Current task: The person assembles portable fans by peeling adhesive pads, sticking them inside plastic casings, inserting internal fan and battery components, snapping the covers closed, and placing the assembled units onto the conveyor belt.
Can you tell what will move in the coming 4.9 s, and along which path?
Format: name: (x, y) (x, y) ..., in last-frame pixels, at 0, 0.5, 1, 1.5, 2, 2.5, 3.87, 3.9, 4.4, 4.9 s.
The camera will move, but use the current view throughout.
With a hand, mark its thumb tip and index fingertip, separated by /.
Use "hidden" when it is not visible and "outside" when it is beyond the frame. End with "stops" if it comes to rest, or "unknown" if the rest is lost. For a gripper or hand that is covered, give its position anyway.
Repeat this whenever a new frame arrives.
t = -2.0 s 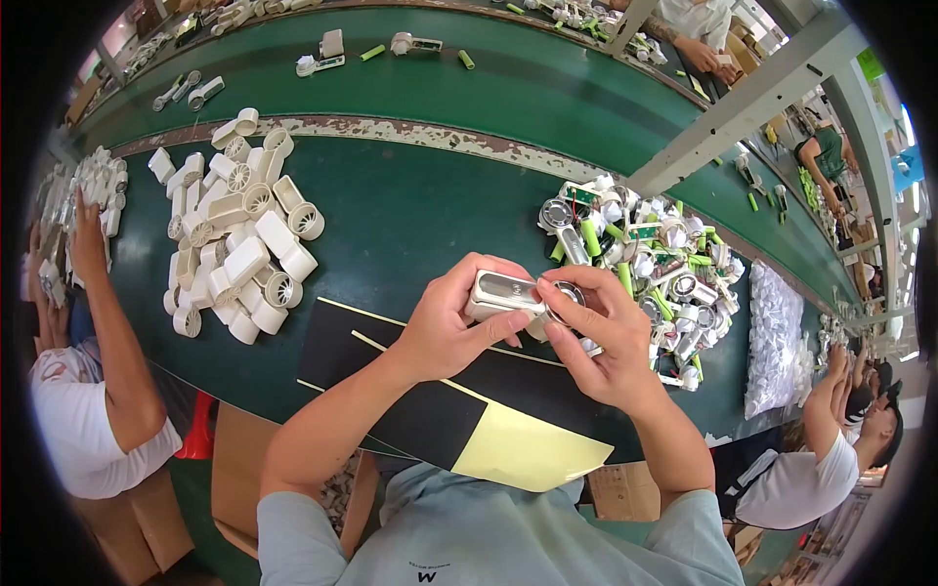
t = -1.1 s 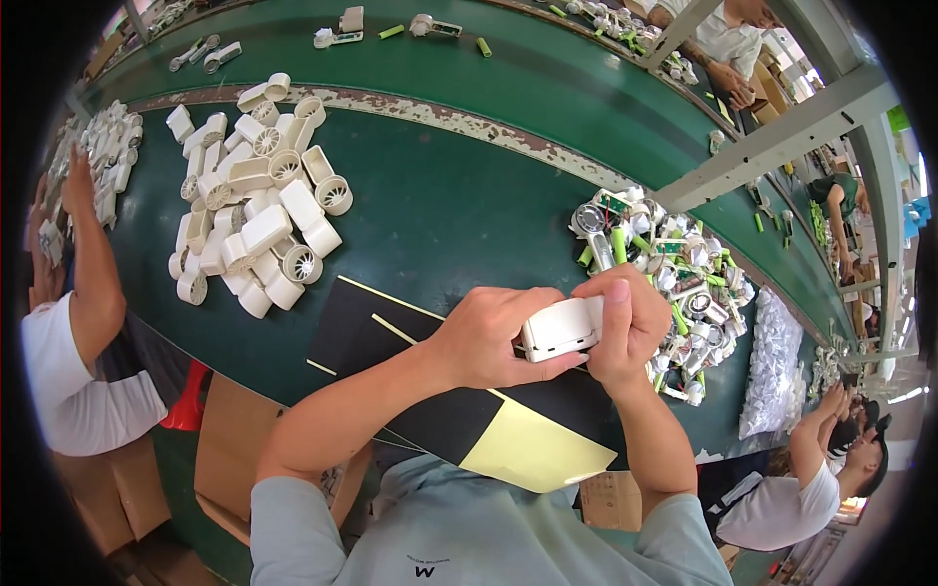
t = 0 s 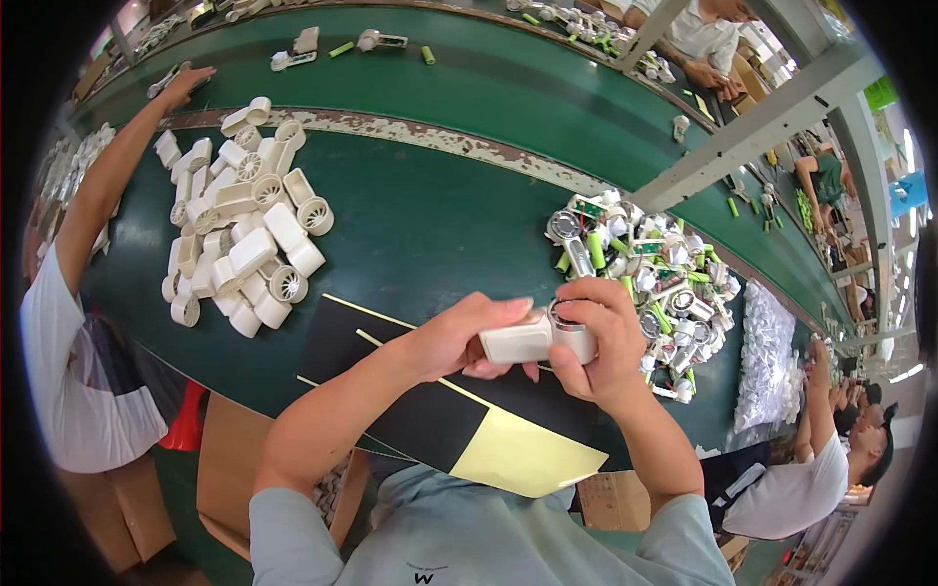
white portable fan: (536, 340) (550, 349) (544, 306) (557, 172) (491, 99) stops
black and yellow adhesive pad sheet: (472, 425) (472, 425) (472, 425) (472, 425) (473, 421) (456, 371) (473, 374) (475, 379) (469, 396) (479, 394)
left hand: (519, 288)/(539, 353) (543, 368)/(544, 318) (544, 343)/(531, 303) (545, 304)/(520, 219) (462, 450)/(488, 391) (448, 383)/(459, 332) (449, 385)/(467, 354) (447, 395)/(465, 364) (384, 494)/(374, 479) (381, 434)/(380, 416)
right hand: (547, 343)/(563, 301) (605, 317)/(577, 315) (582, 290)/(567, 263) (597, 151)/(580, 173) (565, 447)/(574, 418) (539, 535)/(551, 514) (563, 540)/(555, 521) (577, 551)/(571, 535) (523, 447)/(523, 410) (536, 445)/(536, 424)

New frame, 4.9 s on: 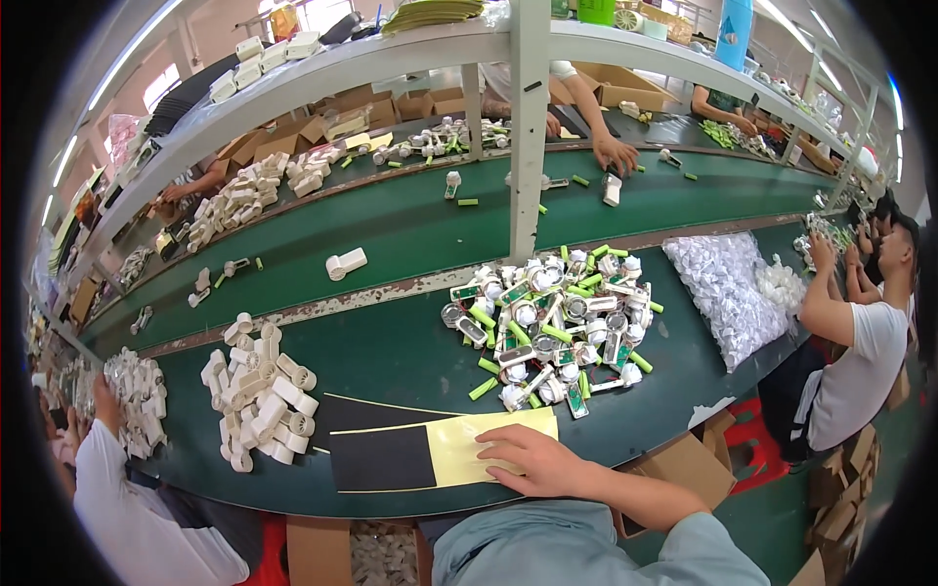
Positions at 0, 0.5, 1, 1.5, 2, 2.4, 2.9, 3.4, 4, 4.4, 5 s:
fan internals with green battery: (570, 180) (570, 180) (570, 180) (570, 180) (570, 180) (570, 180) (570, 180) (570, 180) (570, 180) (453, 193) (411, 219)
left hand: (426, 526)/(420, 512) (432, 543)/(424, 532) (410, 525)/(401, 514) (410, 515)/(404, 503) (417, 516)/(413, 506) (421, 534)/(419, 525) (429, 567)/(428, 560) outside/(444, 580) (333, 375)/(304, 345) (338, 402)/(321, 383) (316, 443)/(294, 426)
right hand: (496, 472)/(486, 456) (516, 467)/(509, 456) (529, 452)/(524, 446) (521, 444)/(516, 439) (526, 443)/(521, 438) (527, 445)/(521, 441) (525, 448)/(519, 442) (534, 442)/(525, 438) (461, 224)/(462, 211) (451, 208)/(451, 186) (404, 237)/(401, 232)

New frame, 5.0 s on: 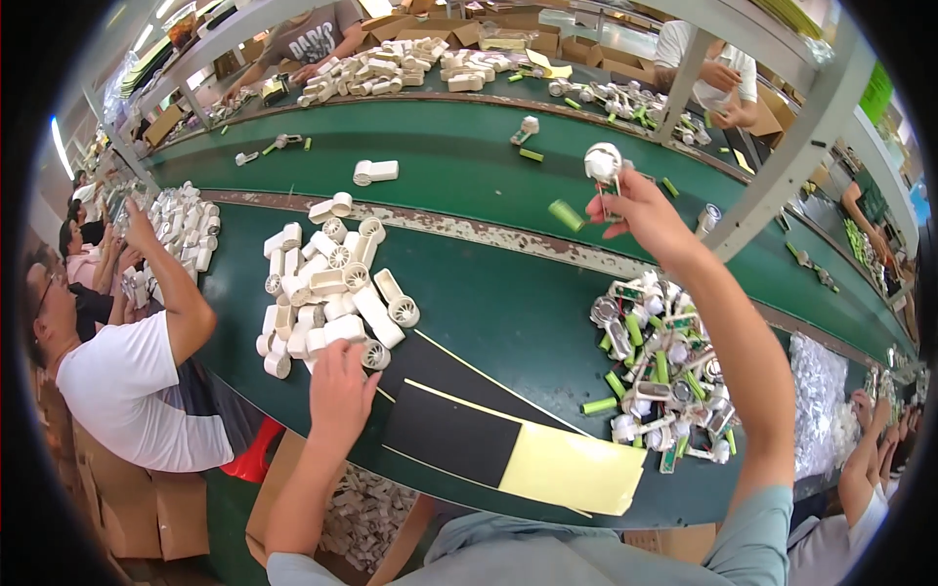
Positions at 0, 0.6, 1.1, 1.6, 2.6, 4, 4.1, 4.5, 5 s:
fan internals with green battery: (604, 176) (619, 464) (639, 440) (622, 409) (629, 420) (569, 367) (573, 366) (583, 372) (585, 390)
white plastic fan casing: (337, 333) (334, 335) (338, 352) (550, 434) (557, 410) (538, 369) (541, 371) (547, 377) (552, 388)
small black adhesive pad: hidden hidden hidden hidden hidden (538, 459) (559, 469) (563, 462) (564, 413)
left hand: (382, 376)/(365, 351) (360, 386)/(349, 358) (308, 363)/(326, 330) (560, 380)/(585, 417) (562, 413)/(575, 371) (539, 368)/(551, 349) (542, 371)/(552, 352) (541, 386)/(555, 352) (534, 402)/(560, 363)
right hand: (605, 198)/(599, 188) (601, 481)/(601, 455) (623, 447)/(656, 393) (618, 426)/(628, 360) (623, 426)/(647, 414) (548, 468)/(546, 453) (573, 470)/(569, 454) (574, 475)/(565, 453) (582, 427)/(579, 409)

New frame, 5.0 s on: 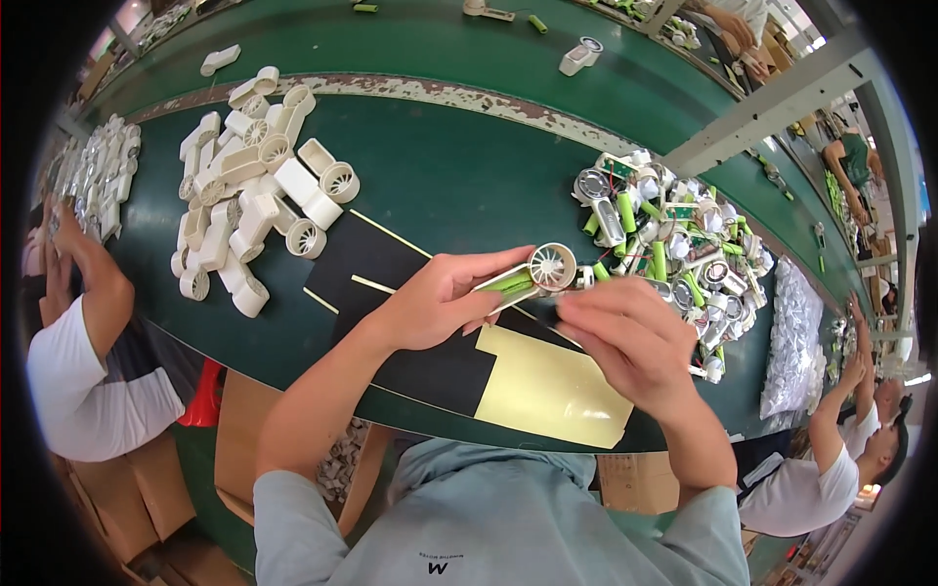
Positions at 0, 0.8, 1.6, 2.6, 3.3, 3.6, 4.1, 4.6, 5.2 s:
fan internals with green battery: (583, 278) hidden (524, 321) (544, 276) (544, 277) (539, 303) (543, 312) (536, 308) (534, 309)
white plastic fan casing: (528, 278) (514, 291) (519, 276) (528, 298) (527, 284) (534, 287) (539, 291) (529, 287) (524, 291)
small black adhesive pad: (548, 312) (500, 294) (500, 277) hidden hidden hidden hidden hidden hidden
left hand: (501, 297)/(532, 247) (500, 298)/(546, 266) (475, 290)/(526, 257) (527, 313)/(541, 274) (513, 286)/(537, 259) (518, 322)/(538, 267) (539, 332)/(541, 270) (529, 316)/(533, 257) (544, 337)/(520, 265)
right hand: (571, 331)/(571, 306) (540, 311)/(520, 294) (498, 351)/(541, 289) (576, 302)/(566, 260) (571, 306)/(555, 273) (560, 251)/(548, 258) (578, 252)/(561, 256) (576, 259)/(557, 254) (564, 248)/(535, 263)

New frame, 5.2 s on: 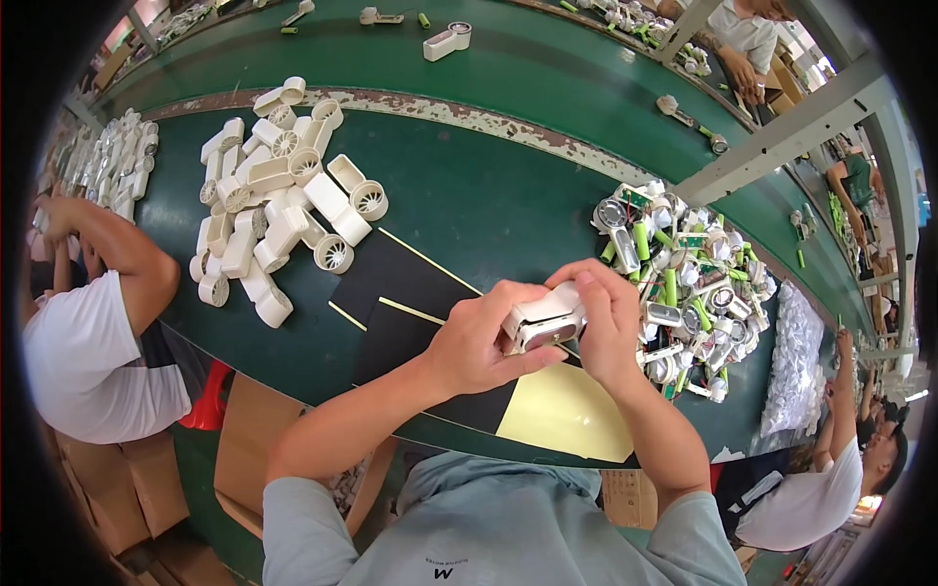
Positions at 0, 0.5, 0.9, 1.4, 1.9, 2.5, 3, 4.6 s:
white plastic fan casing: (545, 312) (529, 327) (554, 309) (567, 325) (568, 347) (592, 358) (589, 373) (430, 61)
white plastic fan casing: (359, 188) (359, 188) (359, 188) (359, 188) (359, 188) (359, 188) (359, 188) (407, 165)
fan internals with green battery: (714, 141) (714, 141) (714, 141) (714, 141) (714, 141) (714, 141) (714, 141) (646, 90)
left hand: (563, 356)/(543, 288) (559, 383)/(519, 323) (561, 340)/(550, 288) (558, 353)/(559, 300) (526, 281)/(538, 342) (556, 373)/(556, 326) (553, 372)/(554, 328) (451, 214)/(437, 171)
right hand: (584, 273)/(555, 286) (562, 285)/(531, 306) (584, 270)/(567, 279) (598, 270)/(572, 299) (562, 339)/(567, 314) (623, 319)/(586, 318) (621, 336)/(586, 327) (632, 110)/(634, 93)

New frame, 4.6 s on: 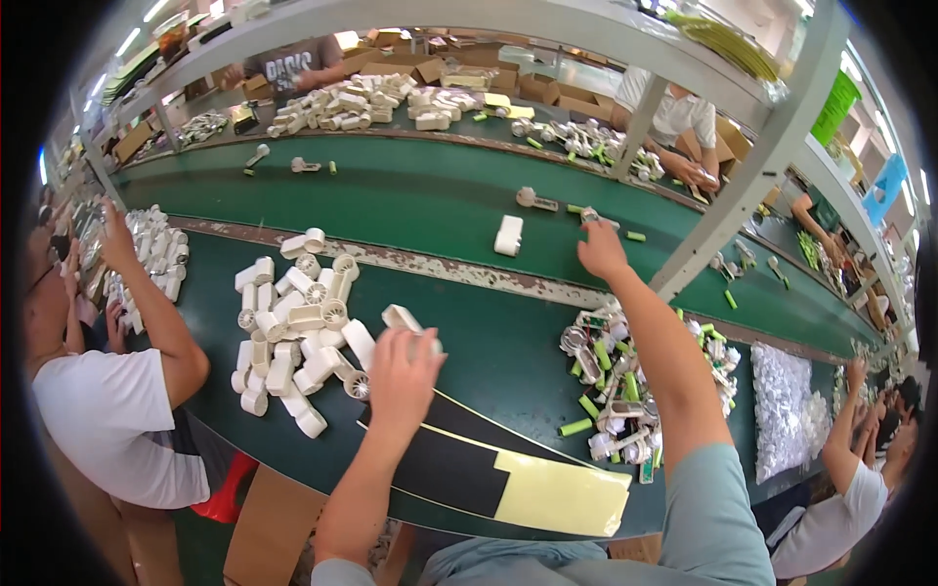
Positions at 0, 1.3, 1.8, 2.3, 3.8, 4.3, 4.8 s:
white plastic fan casing: (410, 328) (499, 448) (506, 420) (494, 392) (510, 406) (508, 414) (488, 423)
fan internals with green battery: (596, 220) (524, 408) (575, 398) (533, 423) (543, 432) (553, 441) (533, 447)
small black adhesive pad: hidden hidden hidden hidden (527, 496) (517, 434) (493, 421)
left hand: (445, 359)/(432, 329) (495, 392)/(533, 433) (520, 410)/(535, 379) (502, 397)/(498, 363) (494, 418)/(513, 385) (491, 401)/(518, 392) (497, 390)/(528, 414)
right hand: (585, 243)/(586, 226) (523, 412)/(537, 364) (578, 401)/(592, 366) (501, 485)/(497, 464) (541, 505)/(532, 487) (534, 445)/(525, 429) (523, 430)/(503, 420)

